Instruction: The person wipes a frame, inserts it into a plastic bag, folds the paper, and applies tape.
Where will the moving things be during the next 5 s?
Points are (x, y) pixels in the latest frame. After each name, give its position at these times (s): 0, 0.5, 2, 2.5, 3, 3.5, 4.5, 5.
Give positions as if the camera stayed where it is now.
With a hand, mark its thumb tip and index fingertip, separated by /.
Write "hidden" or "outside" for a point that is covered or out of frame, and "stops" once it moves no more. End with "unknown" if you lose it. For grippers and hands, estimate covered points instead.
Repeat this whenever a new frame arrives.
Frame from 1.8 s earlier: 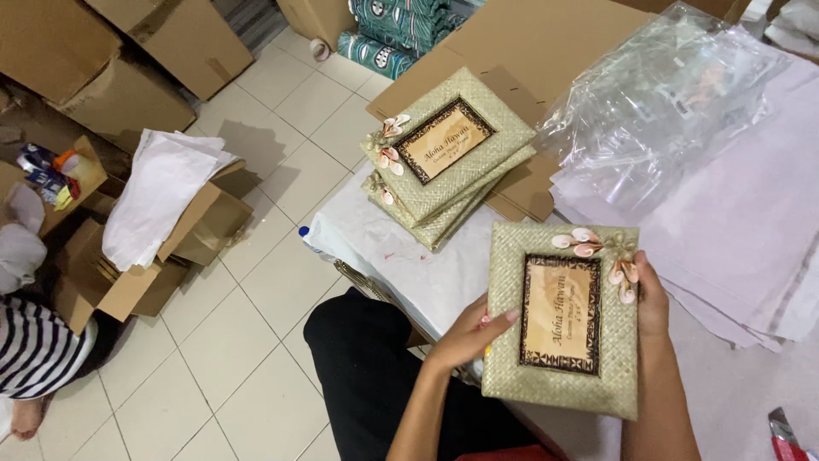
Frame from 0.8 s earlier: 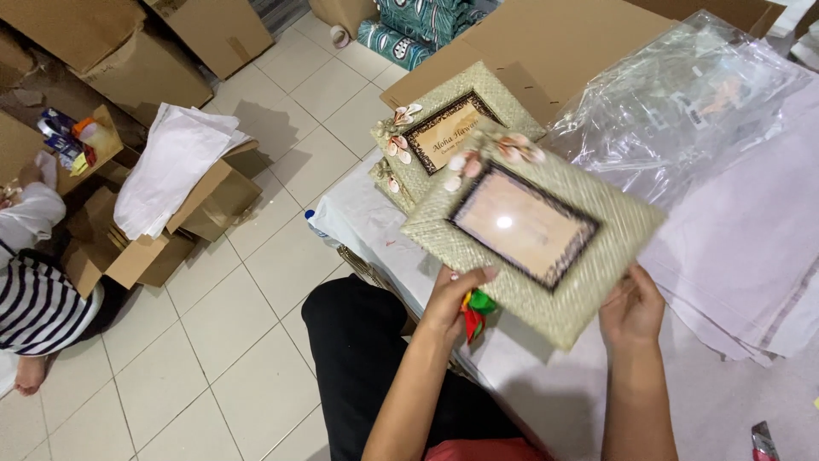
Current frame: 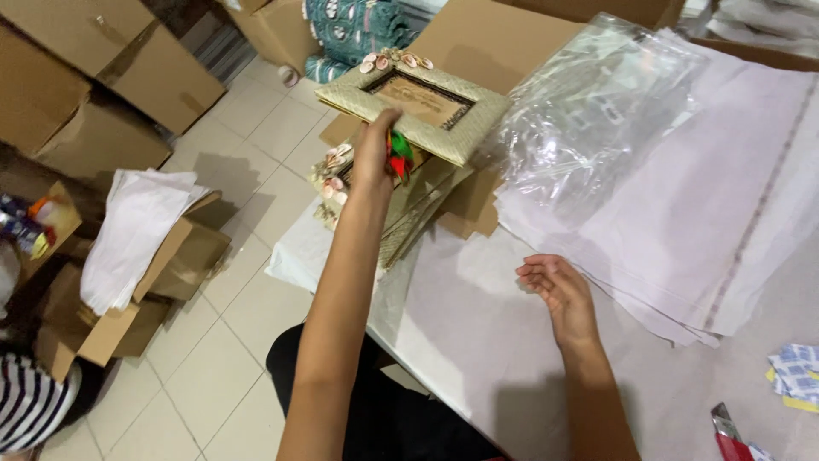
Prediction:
woven photo frame with shell flowers: (413, 101) (451, 73) (551, 281) (535, 258) stops
red, yellow and green cloth: (398, 154) (432, 99) (480, 312) (584, 255) outside outside stops
clear plastic bag: hidden hidden hidden hidden hidden hidden (675, 83) outside
left hand: (399, 109)/(387, 119) (435, 71)/(432, 80) (509, 276)/(495, 270) (600, 260)/(582, 218) (532, 309)/(537, 279) (541, 306)/(535, 272) (533, 304)/(530, 278) (552, 294)/(540, 257)
right hand: (551, 263)/(529, 258) (544, 263)/(525, 261) (632, 232)/(626, 231) (572, 257)/(567, 235) (813, 262)/outside (590, 156)/(593, 132) (766, 113)/(771, 95) (768, 233)/(774, 227)

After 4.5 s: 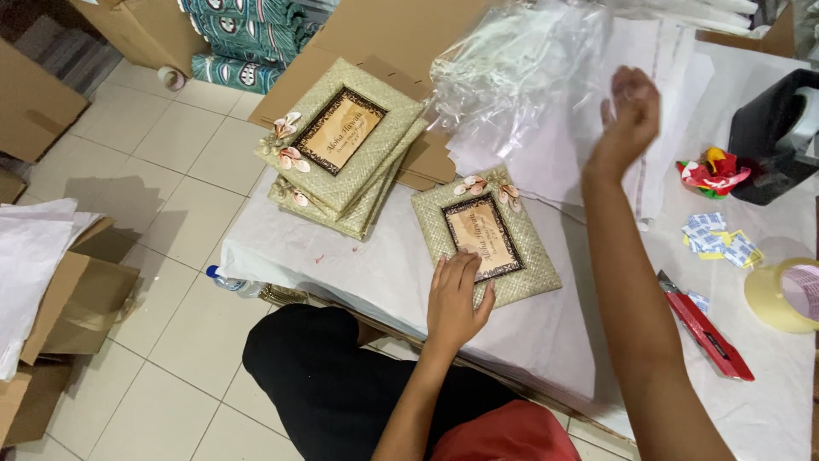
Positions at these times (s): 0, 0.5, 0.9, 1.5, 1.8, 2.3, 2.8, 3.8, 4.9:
clear plastic bag: (563, 70) (677, 135) (666, 120) (646, 121) (589, 128) (456, 155) (442, 175) (452, 214) (457, 231)
left hand: (490, 283)/(482, 259) (505, 269)/(487, 239) (549, 172)/(568, 129) (521, 149)/(511, 125) (473, 108)/(492, 98) (349, 159)/(385, 132) (364, 164)/(370, 154) (409, 234)/(404, 236) (421, 258)/(414, 256)
right hand: (633, 89)/(632, 75) (647, 183)/(649, 178) (610, 187)/(614, 172) (632, 188)/(647, 168) (585, 193)/(587, 176) (486, 251)/(475, 229) (550, 219)/(517, 184) (503, 271)/(499, 264) (488, 302)/(487, 294)

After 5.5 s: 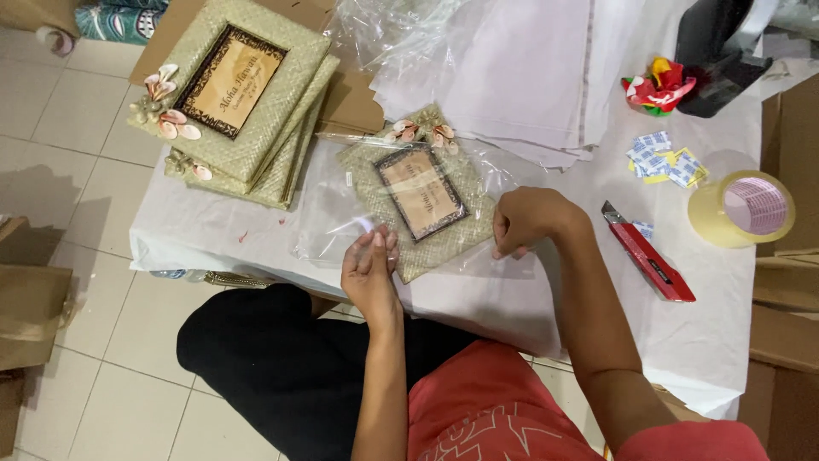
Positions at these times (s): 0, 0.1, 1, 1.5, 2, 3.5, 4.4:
woven photo frame with shell flowers: (420, 192) (420, 192) (420, 192) (420, 192) (420, 192) (420, 192) (453, 168)
clear plastic bag: (409, 205) (407, 204) (430, 195) (419, 190) (416, 170) (505, 55) (503, 59)
left hand: (378, 235)/(372, 234) (375, 236)/(368, 236) (380, 234)/(372, 232) (375, 230)/(370, 229) (381, 228)/(365, 224) (476, 183)/(440, 115) (461, 165)/(447, 131)
right hand: (502, 257)/(507, 254) (497, 250)/(504, 250) (521, 129)/(528, 155) (519, 129)/(525, 155) (502, 140)/(524, 157) (563, 124)/(553, 132) (490, 222)/(510, 198)

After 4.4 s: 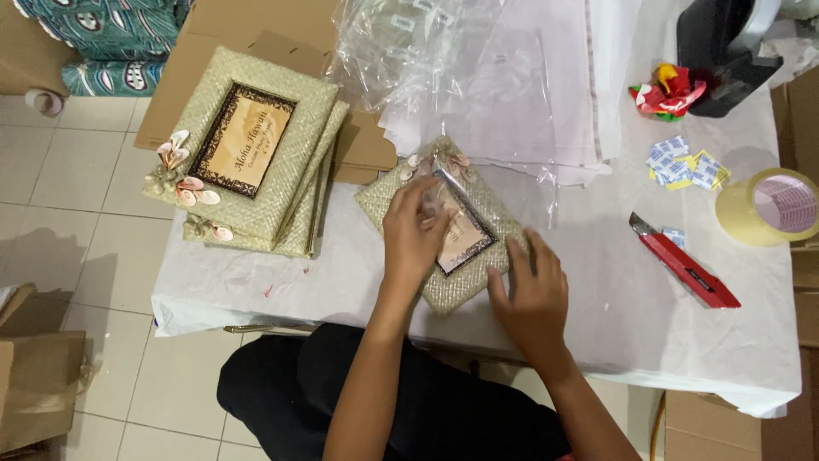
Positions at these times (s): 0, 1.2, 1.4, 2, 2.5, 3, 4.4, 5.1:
woven photo frame with shell flowers: (448, 224) (531, 303) (575, 324) (538, 238) (601, 205) (614, 199) (574, 270) (545, 268)
clear plastic bag: (486, 134) (487, 105) (486, 107) (508, 94) (508, 94) (508, 94) (492, 101) (492, 97)
left hand: (455, 212)/(437, 180) (435, 185)/(425, 177) (444, 191)/(416, 161) (457, 222)/(440, 178) (495, 258)/(494, 220) (553, 269)/(602, 276) (453, 191)/(454, 186) (448, 183)/(453, 178)
right hand: (491, 265)/(508, 240) (600, 307)/(606, 284) (663, 316)/(660, 285) (635, 193)/(623, 184) (634, 230)/(691, 183) (633, 292)/(613, 246) (610, 315)/(622, 280) (586, 312)/(587, 287)

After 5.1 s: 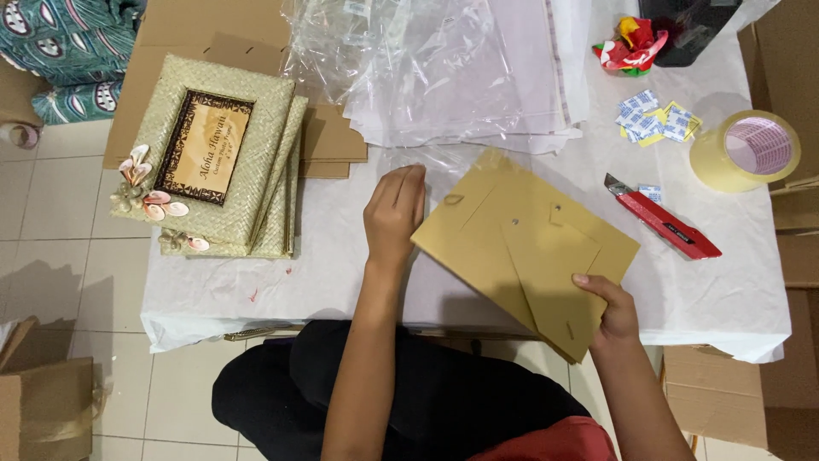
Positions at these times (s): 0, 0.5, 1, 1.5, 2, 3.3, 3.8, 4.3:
woven photo frame with shell flowers: (527, 250) (539, 229) (538, 218) (522, 201) (505, 194) (486, 165) stops
clear plastic bag: (448, 83) (453, 85) (446, 102) (456, 109) (456, 108) (458, 104) (463, 108) (466, 113)
left hand: (418, 176)/(422, 171) (420, 186)/(420, 179) (438, 188)/(436, 187) (459, 203)/(454, 199) (404, 174)/(386, 178) (429, 184)/(416, 169) (431, 187)/(416, 171) (433, 237)/(414, 201)
right hand: (576, 288)/(576, 262) (576, 262)/(588, 230) (566, 253)/(581, 224) (540, 242)/(556, 206) (523, 236)/(540, 205) (494, 217)/(500, 208) (524, 209)/(521, 211) (518, 204)/(514, 216)

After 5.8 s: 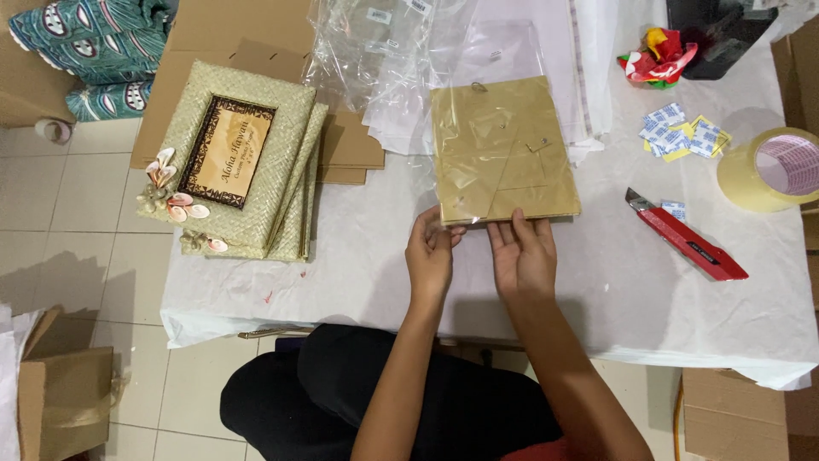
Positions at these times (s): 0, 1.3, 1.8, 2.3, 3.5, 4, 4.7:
woven photo frame with shell flowers: (503, 150) (501, 140) (502, 122) (509, 116) (509, 113) (510, 117) (502, 120)
clear plastic bag: (493, 128) (499, 126) (502, 133) (509, 144) (506, 142) (506, 149) (498, 157)
left hand: (444, 230)/(443, 208) (483, 236)/(499, 215) (485, 236)/(505, 217) (490, 240)/(511, 220) (493, 240)/(510, 222) (494, 245)/(507, 230) (424, 188)/(398, 180)
right hand: (518, 206)/(528, 191) (507, 211)/(520, 189) (509, 188)/(516, 177) (515, 179)/(529, 172) (505, 181)/(531, 168) (501, 262)/(505, 241) (543, 184)/(560, 156)

